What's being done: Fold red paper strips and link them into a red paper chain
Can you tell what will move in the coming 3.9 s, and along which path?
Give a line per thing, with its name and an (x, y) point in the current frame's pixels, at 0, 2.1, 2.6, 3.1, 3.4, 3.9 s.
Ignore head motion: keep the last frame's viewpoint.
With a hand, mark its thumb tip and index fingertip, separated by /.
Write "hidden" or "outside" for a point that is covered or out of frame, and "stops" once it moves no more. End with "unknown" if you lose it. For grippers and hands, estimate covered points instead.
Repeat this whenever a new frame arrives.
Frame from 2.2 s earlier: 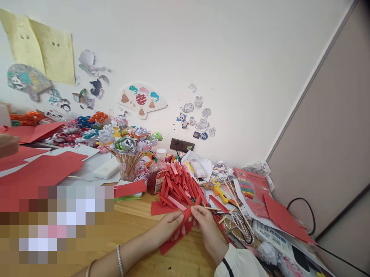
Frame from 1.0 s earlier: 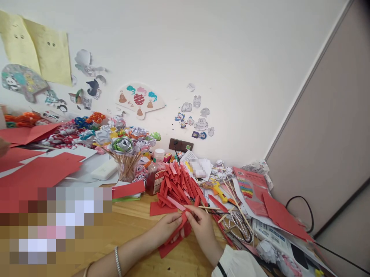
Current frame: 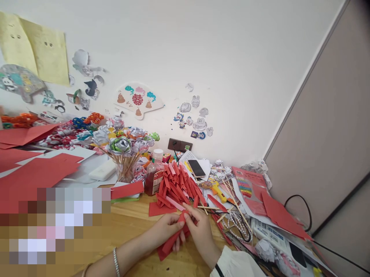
red paper strip: (174, 235) (184, 218) stops
left hand: (188, 221)/(184, 233) (185, 223)/(177, 227) (185, 224)/(178, 227) (186, 224)/(179, 227) (185, 219)/(178, 224) (186, 223)/(185, 221)

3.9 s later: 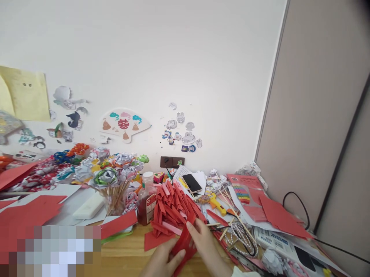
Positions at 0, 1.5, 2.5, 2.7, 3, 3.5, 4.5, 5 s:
red paper strip: (183, 245) (179, 253) (176, 253) (175, 255) (175, 259) (175, 259) (176, 256) (175, 259)
left hand: (186, 250)/(187, 248) (184, 245)/(187, 246) (183, 242)/(185, 247) (183, 241)/(185, 250) (182, 242)/(185, 247) (181, 238)/(182, 250) (181, 242)/(183, 247) (182, 242)/(184, 247)
right hand: (188, 222)/(187, 225) (189, 230)/(182, 236) (188, 229)/(182, 241) (185, 233)/(180, 241) (184, 236)/(182, 246) (183, 236)/(181, 250) (181, 239)/(179, 250) (180, 240)/(181, 252)

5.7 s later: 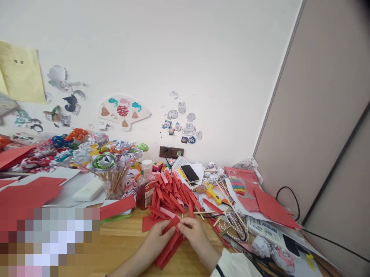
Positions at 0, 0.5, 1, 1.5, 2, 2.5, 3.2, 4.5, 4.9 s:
red paper strip: (170, 243) (170, 244) (170, 247) (169, 250) (172, 253) (171, 256) (171, 257) (181, 256) (182, 250)
left hand: (177, 226)/(179, 230) (176, 225)/(177, 231) (180, 230)/(182, 232) (174, 218)/(174, 230) (177, 223)/(178, 230) (180, 227)/(177, 233) (180, 228)/(177, 235) (181, 236)/(176, 239) (180, 233)/(175, 236)
right hand: (178, 224)/(179, 235) (178, 227)/(180, 235) (181, 222)/(184, 232) (180, 229)/(184, 238) (182, 231)/(185, 240) (182, 232)/(185, 241) (182, 233)/(184, 244) (179, 232)/(180, 241) (180, 229)/(180, 241)

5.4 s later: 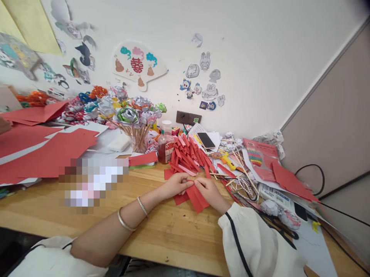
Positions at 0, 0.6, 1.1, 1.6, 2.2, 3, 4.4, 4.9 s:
red paper strip: (197, 195) (198, 180) (193, 185) (191, 181) (191, 182) (188, 183) (186, 186) (186, 187)
left hand: (196, 183)/(190, 187) (191, 185)/(187, 184) (194, 185)/(196, 184) (192, 180)/(196, 180) (189, 179)/(192, 180) (191, 179)/(191, 183) (193, 180)/(189, 185) (194, 179)/(190, 184)
right hand: (195, 181)/(197, 190) (202, 174)/(201, 172) (204, 173)/(194, 171) (200, 174)/(194, 178) (197, 177)/(196, 182) (197, 177)/(197, 187) (195, 179)/(196, 188) (194, 180)/(197, 188)

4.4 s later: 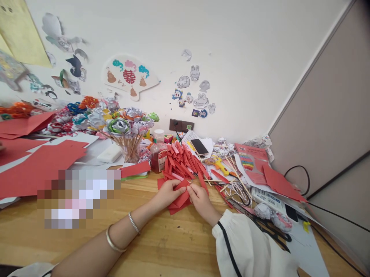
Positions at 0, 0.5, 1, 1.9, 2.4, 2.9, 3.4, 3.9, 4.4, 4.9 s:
red paper strip: (180, 195) (181, 196) (182, 204) (184, 210) (187, 211) (191, 213) (191, 213) (189, 213) (190, 210) (190, 203)
left hand: (187, 188)/(184, 194) (188, 188)/(185, 193) (188, 184)/(186, 191) (187, 188)/(184, 196) (189, 192)/(186, 197) (189, 194)/(187, 199) (189, 193)/(185, 202) (190, 191)/(186, 202) (190, 198)/(187, 204) (188, 192)/(192, 191)
right hand: (189, 187)/(191, 196) (189, 188)/(192, 196) (190, 192)/(193, 199) (190, 196)/(194, 202) (189, 193)/(195, 200) (189, 194)/(194, 201) (188, 195)/(193, 203) (188, 195)/(192, 203) (189, 194)/(193, 202) (192, 187)/(194, 196)

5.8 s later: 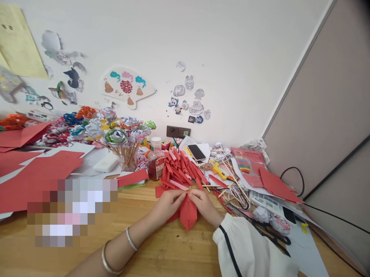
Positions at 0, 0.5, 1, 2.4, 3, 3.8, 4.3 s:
red paper strip: (188, 211) (187, 214) (187, 219) (184, 211) (185, 211) (186, 211) (185, 191)
left hand: (186, 195)/(188, 201) (189, 202)/(184, 200) (187, 200)/(184, 209) (184, 196)/(182, 197) (185, 195)/(181, 200) (186, 197)/(183, 200) (180, 187)/(175, 187)
right hand: (189, 194)/(193, 202) (187, 197)/(191, 205) (185, 201)/(190, 209) (185, 198)/(183, 204) (185, 198)/(181, 203) (184, 198)/(186, 207) (192, 189)/(188, 192)

